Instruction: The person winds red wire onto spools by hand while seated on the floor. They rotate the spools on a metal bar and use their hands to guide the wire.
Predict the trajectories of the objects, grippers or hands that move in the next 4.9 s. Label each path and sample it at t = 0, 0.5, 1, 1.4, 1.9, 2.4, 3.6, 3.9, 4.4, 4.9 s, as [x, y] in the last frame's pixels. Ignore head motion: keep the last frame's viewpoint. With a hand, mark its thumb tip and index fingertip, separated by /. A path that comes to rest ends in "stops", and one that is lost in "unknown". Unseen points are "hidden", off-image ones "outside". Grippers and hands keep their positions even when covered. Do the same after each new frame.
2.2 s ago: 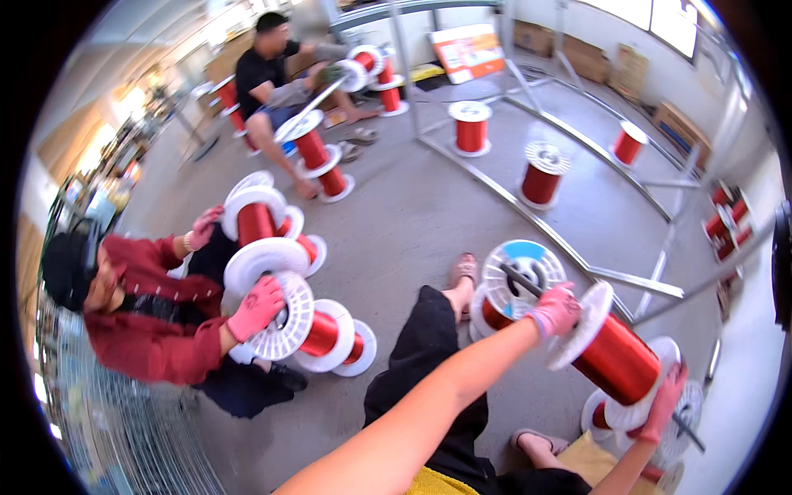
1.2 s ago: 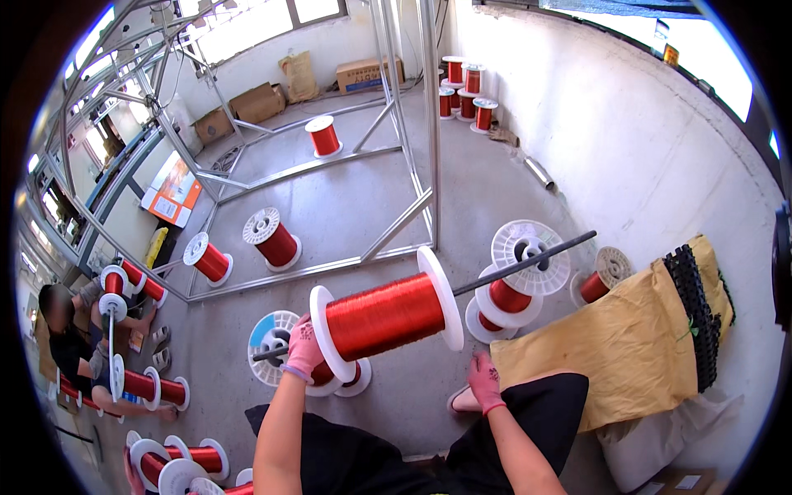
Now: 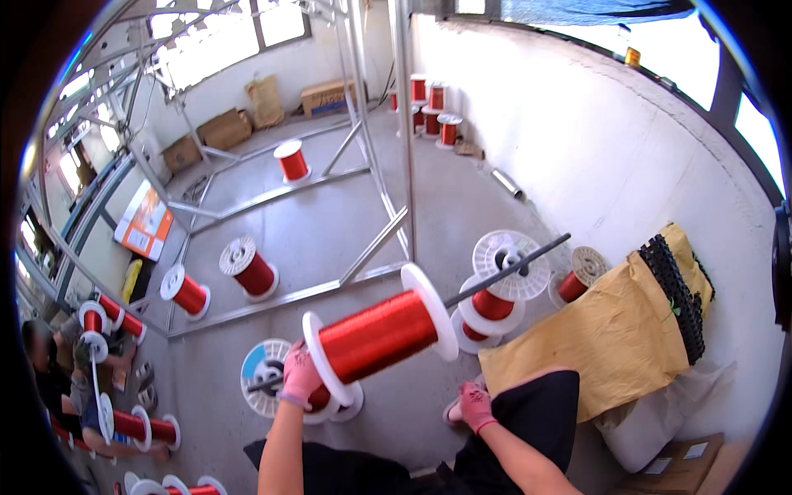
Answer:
left hand: [328, 353]/[328, 339] [318, 358]/[317, 348] [330, 362]/[331, 341] [327, 360]/[327, 344] [330, 365]/[332, 348] [327, 362]/[329, 348] [324, 363]/[324, 352] [325, 363]/[326, 353] [329, 361]/[332, 346] [325, 368]/[323, 363]
right hand: [461, 390]/[465, 385] [463, 377]/[464, 371] [447, 285]/[450, 272] [403, 269]/[416, 273] [452, 374]/[459, 363] [461, 371]/[465, 361] [459, 374]/[464, 369] [461, 380]/[466, 370] [474, 297]/[474, 286] [448, 347]/[453, 329]

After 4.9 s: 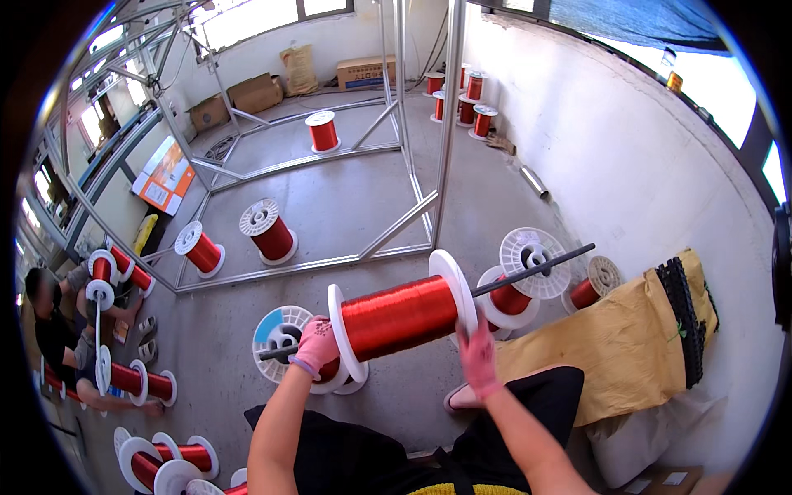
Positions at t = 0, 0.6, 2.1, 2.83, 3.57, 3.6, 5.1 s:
left hand: [339, 339]/[338, 334] [340, 334]/[342, 330] [342, 323]/[343, 315] [343, 331]/[341, 321] [340, 331]/[338, 330] stops
right hand: [465, 333]/[472, 317] [476, 357]/[479, 348] [487, 350]/[489, 343] [447, 245]/[454, 254] [473, 377]/[477, 368] [473, 373]/[478, 365] [474, 381]/[482, 369]

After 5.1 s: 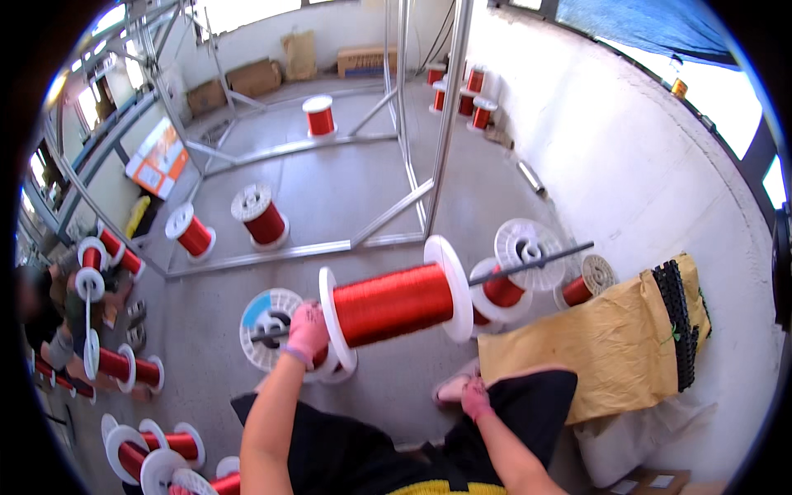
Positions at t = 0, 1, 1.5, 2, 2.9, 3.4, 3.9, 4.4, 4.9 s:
right hand: [464, 374]/[473, 362] [481, 249]/[480, 242] [433, 242]/[440, 245] [438, 240]/[445, 245] [481, 350]/[486, 338] [490, 341]/[497, 331] [439, 240]/[453, 244] [468, 366]/[475, 358] [471, 356]/[475, 349]

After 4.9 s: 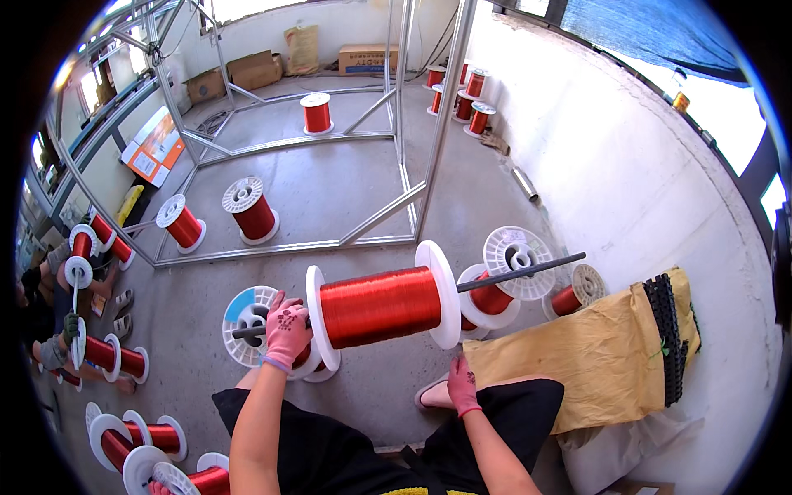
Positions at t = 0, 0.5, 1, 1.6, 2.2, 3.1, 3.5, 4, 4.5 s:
right hand: [456, 361]/[459, 355] [499, 288]/[496, 275] [430, 250]/[439, 249] [456, 358]/[463, 350] [487, 315]/[486, 306] [451, 376]/[458, 367] [457, 357]/[462, 350] [482, 305]/[480, 299] [417, 243]/[427, 250]

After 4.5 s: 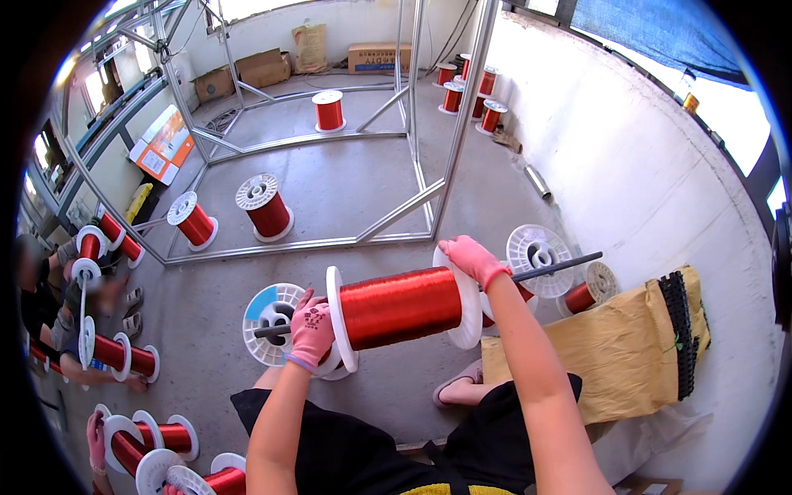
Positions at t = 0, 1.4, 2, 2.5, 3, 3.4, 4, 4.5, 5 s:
white spool of red wire: [402, 307] [384, 308] [395, 306] [393, 315] [389, 305] [396, 307] [400, 305] [397, 304] [392, 308]
left hand: [333, 316]/[333, 310] [320, 312]/[324, 301] [332, 311]/[334, 305] [332, 305]/[338, 294] [299, 295]/[300, 285] [334, 316]/[335, 307] [334, 315]/[337, 310] [335, 314]/[337, 305] [330, 317]/[331, 306]
right hand: [443, 241]/[451, 247] [463, 359]/[464, 355] [456, 246]/[464, 242] [464, 373]/[467, 361] [456, 371]/[463, 359] [453, 374]/[458, 364] [491, 241]/[487, 241] [461, 367]/[470, 354] [463, 370]/[468, 361]

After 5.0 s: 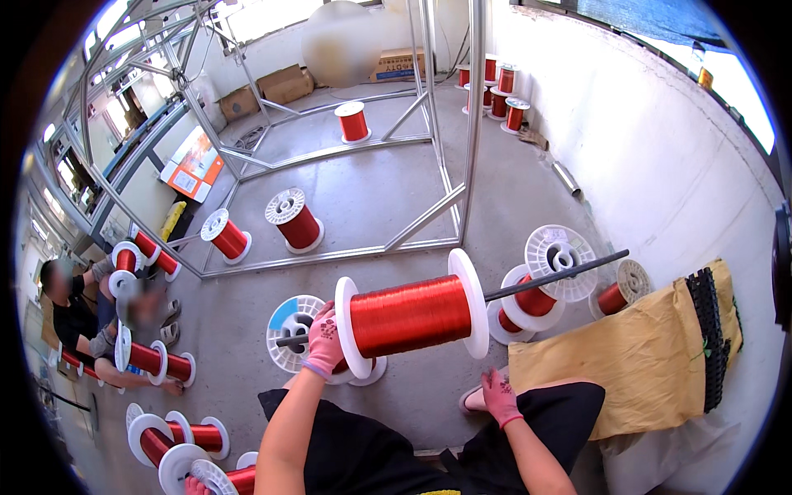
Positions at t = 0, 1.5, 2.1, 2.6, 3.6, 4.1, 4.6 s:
white spool of red wire: [411, 316] [433, 304] [414, 312] [413, 314] [416, 316] [429, 307] [432, 303]
left hand: [350, 325]/[352, 315] [356, 317]/[359, 321] [351, 321]/[353, 315] [352, 322]/[355, 318] [353, 324]/[357, 317] [359, 315]/[361, 314] [372, 318]/[368, 316]
right hand: [485, 377]/[491, 368] [501, 371]/[504, 353] [509, 352]/[509, 341] [469, 245]/[477, 248] [458, 255]/[466, 258] [470, 247]/[471, 246] [466, 244]/[472, 247]

